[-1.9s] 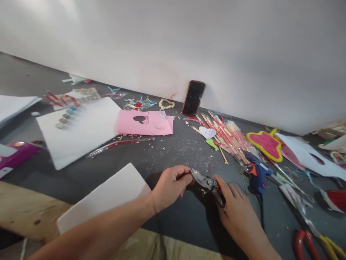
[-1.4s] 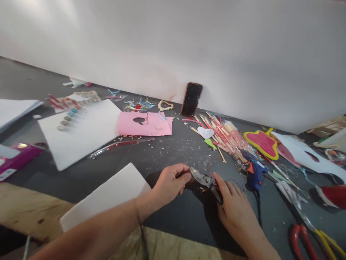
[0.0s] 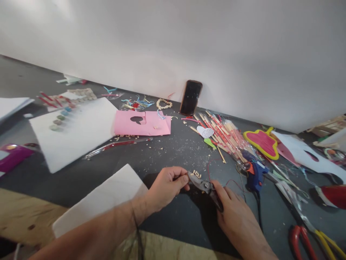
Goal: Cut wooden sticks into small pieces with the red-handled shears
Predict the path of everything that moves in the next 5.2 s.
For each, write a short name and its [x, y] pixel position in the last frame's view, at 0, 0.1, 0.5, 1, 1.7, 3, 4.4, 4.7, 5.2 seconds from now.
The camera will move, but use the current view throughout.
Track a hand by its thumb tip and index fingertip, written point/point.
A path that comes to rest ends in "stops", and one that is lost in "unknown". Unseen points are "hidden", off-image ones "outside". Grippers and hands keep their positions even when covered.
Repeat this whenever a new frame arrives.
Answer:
right hand: [224, 205]/[211, 182] [225, 205]/[212, 181] [225, 204]/[213, 176] [223, 201]/[211, 177] [225, 200]/[213, 175] stops

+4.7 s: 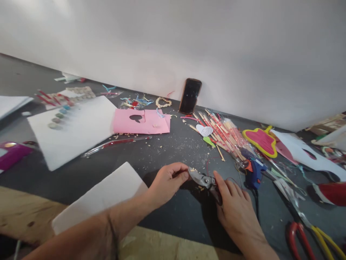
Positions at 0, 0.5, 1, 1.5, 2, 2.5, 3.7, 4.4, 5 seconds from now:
left hand: [190, 173]/[193, 176] [190, 173]/[192, 178] [191, 173]/[192, 178] [191, 173]/[192, 178] [189, 173]/[190, 179] [189, 174]/[188, 185] [192, 176]/[188, 188] [190, 174]/[189, 184] [191, 176]/[186, 187]
right hand: [222, 197]/[214, 172] [224, 197]/[213, 172] [224, 198]/[214, 172] [224, 197]/[214, 171] [223, 202]/[211, 180] [224, 198]/[213, 172] [222, 202]/[211, 175] [223, 201]/[213, 174] [222, 202]/[210, 177]

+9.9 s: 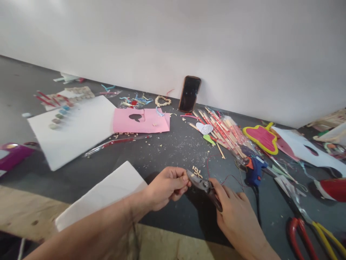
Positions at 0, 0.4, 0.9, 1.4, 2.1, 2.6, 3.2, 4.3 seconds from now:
red-handled pruning shears: [209, 188] [209, 185] [211, 185] [211, 188] [230, 174] [227, 167] stops
thin wooden stick: [187, 175] [186, 174] [188, 172] [188, 174] [189, 171] [179, 160] [174, 155] [182, 166]
left hand: [194, 177]/[189, 186] [194, 177]/[189, 186] [192, 175]/[189, 185] [193, 176]/[190, 187] [192, 172]/[191, 180] [187, 158]/[184, 167] [178, 146]/[182, 160] [191, 167]/[190, 172]
right hand: [225, 204]/[210, 181] [221, 197]/[212, 172] [221, 200]/[211, 176] [224, 205]/[210, 180] [225, 179]/[236, 164] [220, 175]/[216, 162] [168, 99]/[168, 93] [221, 171]/[218, 170]

